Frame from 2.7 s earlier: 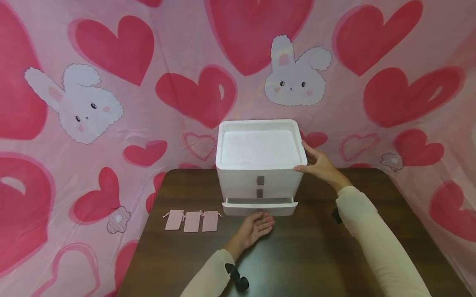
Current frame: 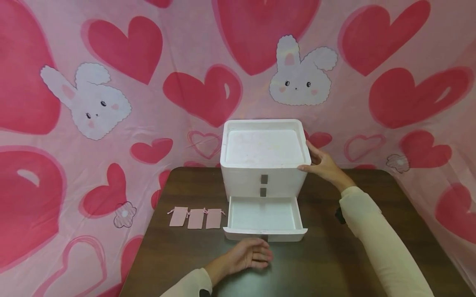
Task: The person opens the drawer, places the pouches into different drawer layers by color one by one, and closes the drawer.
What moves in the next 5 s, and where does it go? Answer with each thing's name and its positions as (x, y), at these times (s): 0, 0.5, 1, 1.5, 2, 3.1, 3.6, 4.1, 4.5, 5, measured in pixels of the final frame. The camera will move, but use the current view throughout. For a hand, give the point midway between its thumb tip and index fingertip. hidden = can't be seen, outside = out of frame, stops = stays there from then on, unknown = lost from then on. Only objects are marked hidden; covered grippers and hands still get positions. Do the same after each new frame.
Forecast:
pink drawstring pouch: (178, 216) (178, 216) (178, 216) (178, 216) (179, 216) (178, 216) (177, 214) (177, 209) (182, 204) (198, 200)
left hand: (267, 248) (251, 219) (217, 205) (191, 206) (176, 214) (180, 219) (175, 219) (175, 213) (181, 208) (198, 205)

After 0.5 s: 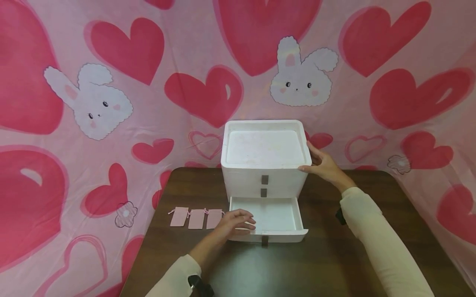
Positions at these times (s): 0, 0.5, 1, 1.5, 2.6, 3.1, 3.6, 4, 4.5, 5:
pink drawstring pouch: (179, 216) (179, 216) (179, 216) (180, 216) (179, 216) (178, 214) (178, 209) (183, 204) (199, 200) (218, 201)
left hand: (252, 220) (218, 205) (192, 206) (177, 214) (180, 219) (176, 219) (175, 213) (182, 208) (199, 205) (217, 205)

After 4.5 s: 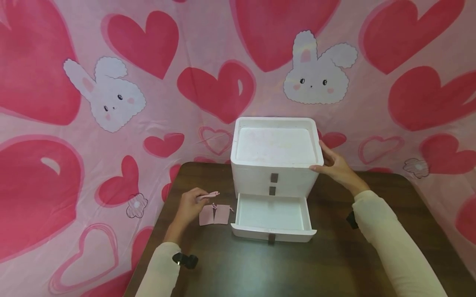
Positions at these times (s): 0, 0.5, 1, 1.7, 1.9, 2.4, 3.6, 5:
pink drawstring pouch: (208, 196) (227, 197) (240, 199) (253, 201) (253, 203) (252, 204) (255, 214) (255, 214)
left hand: (208, 200) (226, 202) (241, 203) (253, 205) (253, 206) (255, 208) (251, 207) (207, 213)

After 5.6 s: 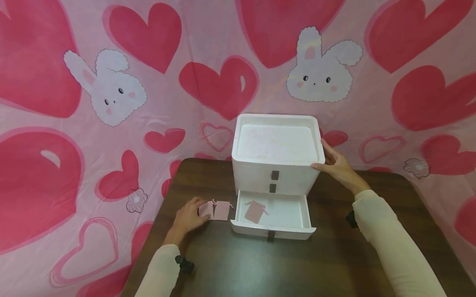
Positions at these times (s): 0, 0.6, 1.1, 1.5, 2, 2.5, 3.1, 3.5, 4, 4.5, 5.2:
pink drawstring pouch: (206, 210) (207, 210) (208, 211) (207, 211) (207, 208) (210, 202) (226, 197) (239, 194) (258, 195) (269, 197) (277, 202)
left hand: (207, 211) (209, 213) (210, 215) (207, 215) (205, 213) (209, 207) (226, 202) (241, 198) (261, 199) (272, 201) (278, 207)

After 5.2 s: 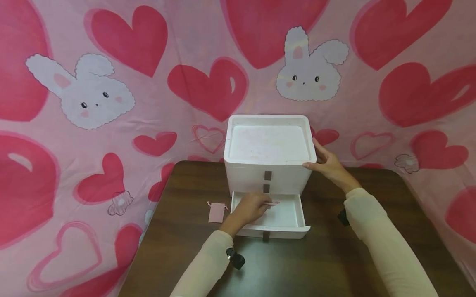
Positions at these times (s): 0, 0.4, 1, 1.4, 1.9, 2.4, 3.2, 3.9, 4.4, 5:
pink drawstring pouch: (271, 203) (271, 205) (268, 216) stops
left hand: (272, 207) (273, 208) (271, 207) (271, 207) (265, 207) (249, 206) (217, 208) (217, 212) (220, 214) (219, 216)

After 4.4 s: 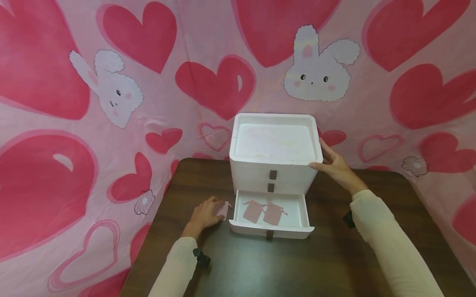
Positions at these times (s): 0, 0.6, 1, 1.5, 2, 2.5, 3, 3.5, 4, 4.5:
pink drawstring pouch: (222, 210) (222, 212) (219, 213) (218, 207) (227, 201) (243, 200) (260, 204) (279, 206) (292, 206) (296, 207)
left hand: (224, 212) (223, 214) (221, 215) (218, 209) (228, 203) (245, 202) (262, 208) (282, 210) (297, 211) (301, 212)

